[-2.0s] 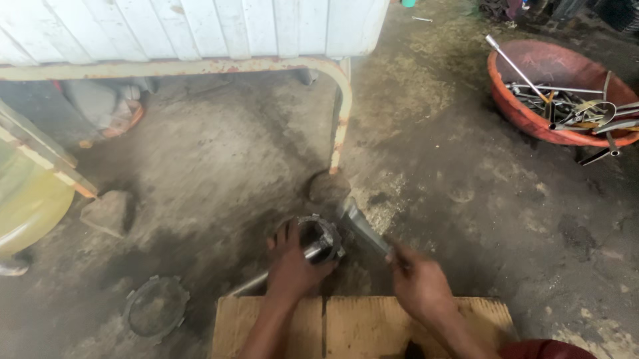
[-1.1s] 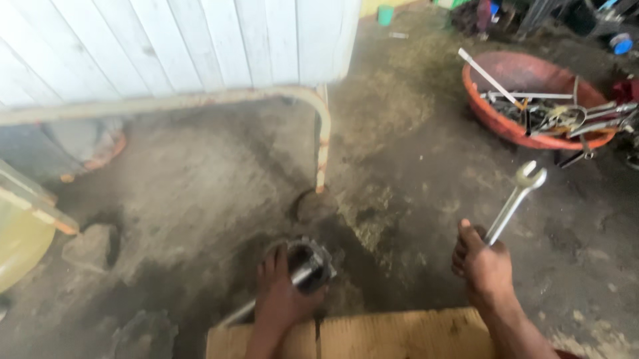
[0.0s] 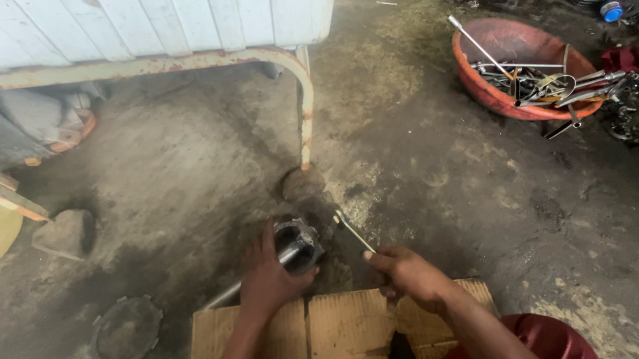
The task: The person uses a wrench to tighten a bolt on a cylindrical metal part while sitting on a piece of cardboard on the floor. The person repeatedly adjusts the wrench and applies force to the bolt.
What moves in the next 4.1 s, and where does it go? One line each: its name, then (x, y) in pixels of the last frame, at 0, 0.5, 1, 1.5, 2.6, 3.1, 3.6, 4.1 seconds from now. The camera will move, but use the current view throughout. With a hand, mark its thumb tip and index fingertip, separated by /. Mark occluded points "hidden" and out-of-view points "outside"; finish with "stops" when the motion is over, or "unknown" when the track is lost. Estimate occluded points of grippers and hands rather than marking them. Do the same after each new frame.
silver open-end wrench: (361, 240) (434, 187) (341, 260) (351, 230) (337, 254) (344, 249) (336, 248) (329, 255)
toothed metal ring (clutch plate): (292, 246) (292, 249) (286, 246) (294, 250) (283, 237) (287, 227) (286, 229) (287, 234)
left hand: (316, 271)/(268, 215) (315, 267)/(266, 220) (320, 268)/(264, 227) (313, 277)/(282, 223) (269, 249)/(255, 238) (283, 241)/(257, 216) (276, 240)/(261, 222) (302, 254)/(257, 210)
right hand: (368, 255)/(373, 275) (429, 214)/(422, 223) (364, 276)/(369, 281) (369, 251)/(365, 257) (355, 272)/(359, 276) (363, 272)/(364, 267) (357, 273)/(349, 254) (352, 278)/(346, 261)

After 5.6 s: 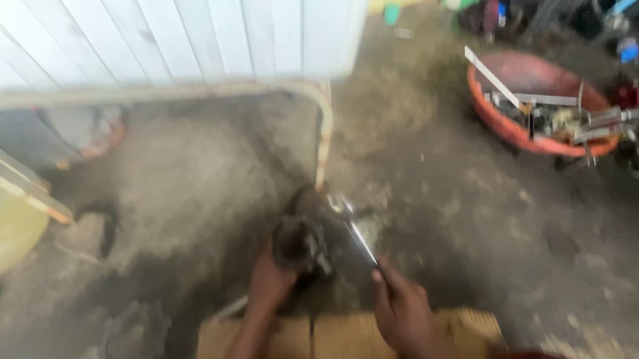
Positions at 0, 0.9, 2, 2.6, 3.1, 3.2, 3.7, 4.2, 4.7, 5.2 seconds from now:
silver open-end wrench: (361, 243) (330, 261) (351, 237) (351, 239) (340, 264) (348, 237) (338, 263) (352, 236) (335, 267) (347, 242)
toothed metal ring (clutch plate): (297, 243) (283, 250) (296, 231) (298, 236) (295, 244) (297, 237) stops
left hand: (308, 266)/(284, 226) (302, 270)/(277, 229) (308, 262)/(274, 222) (308, 265)/(268, 223) (310, 267)/(269, 220) (307, 264)/(271, 223) (311, 263)/(273, 221) (307, 263)/(275, 224) (313, 262)/(270, 221) (310, 262)/(269, 228)
right hand: (370, 281)/(368, 266) (358, 296)/(353, 273) (364, 287)/(361, 264) (367, 285)/(364, 260) (361, 289)/(358, 262) (362, 286)/(362, 253) (358, 292)/(353, 263) (364, 286)/(364, 248) (354, 293)/(348, 258) (362, 286)/(359, 251)

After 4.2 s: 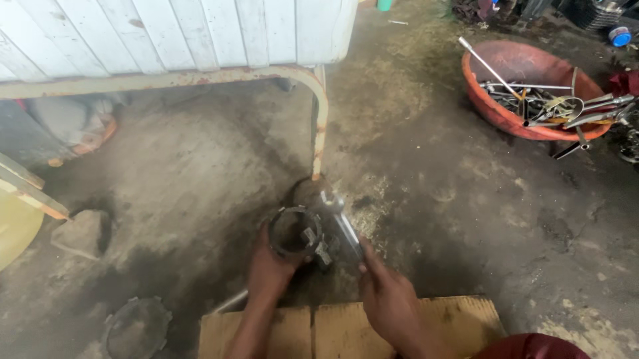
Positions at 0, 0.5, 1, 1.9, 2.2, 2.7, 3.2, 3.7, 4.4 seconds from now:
silver open-end wrench: (349, 232) (334, 262) (345, 238) (349, 243) (352, 236) (337, 262) (348, 235) (334, 263) (338, 259)
right hand: (363, 281)/(362, 244) (353, 288)/(346, 254) (361, 281)/(357, 247) (362, 283)/(359, 257) (363, 283)/(359, 245) (354, 282)/(349, 256) (360, 281)/(360, 250) (356, 283)/(349, 251) (363, 285)/(355, 251)

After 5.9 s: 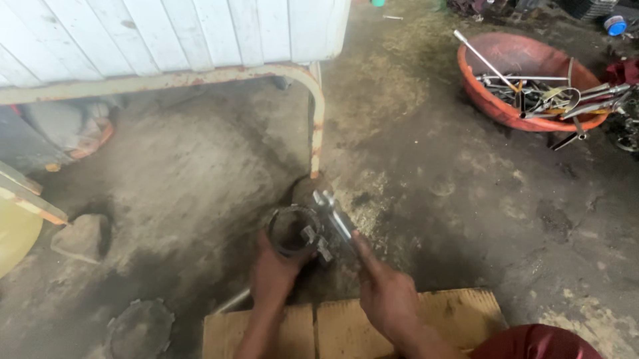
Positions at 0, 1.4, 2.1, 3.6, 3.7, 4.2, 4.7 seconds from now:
silver open-end wrench: (341, 226) (337, 256) (337, 244) (346, 240) (343, 257) (345, 245) (344, 247)
right hand: (359, 276)/(356, 240) (358, 279)/(351, 246) (362, 270)/(358, 246) stops

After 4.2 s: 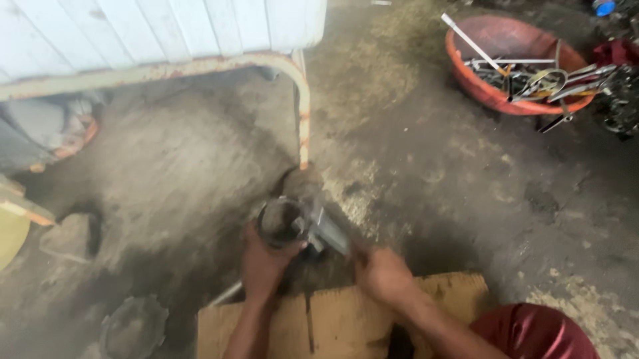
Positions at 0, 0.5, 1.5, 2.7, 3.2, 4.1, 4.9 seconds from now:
silver open-end wrench: (334, 234) (334, 236) (327, 236) (326, 241) (328, 220) (327, 239) (331, 213)
toothed metal ring (clutch plate): (283, 222) (278, 224) (282, 238) (280, 236) (279, 240) (278, 238) (280, 234)
left hand: (301, 244)/(257, 218) (300, 242)/(251, 225) (300, 264)/(252, 217) (301, 259)/(255, 215) stops
right hand: (349, 254)/(347, 238) (351, 254)/(347, 238) (347, 254)/(343, 237) (346, 259)/(340, 243) (347, 256)/(343, 231) (346, 259)/(339, 234) (346, 259)/(338, 226)

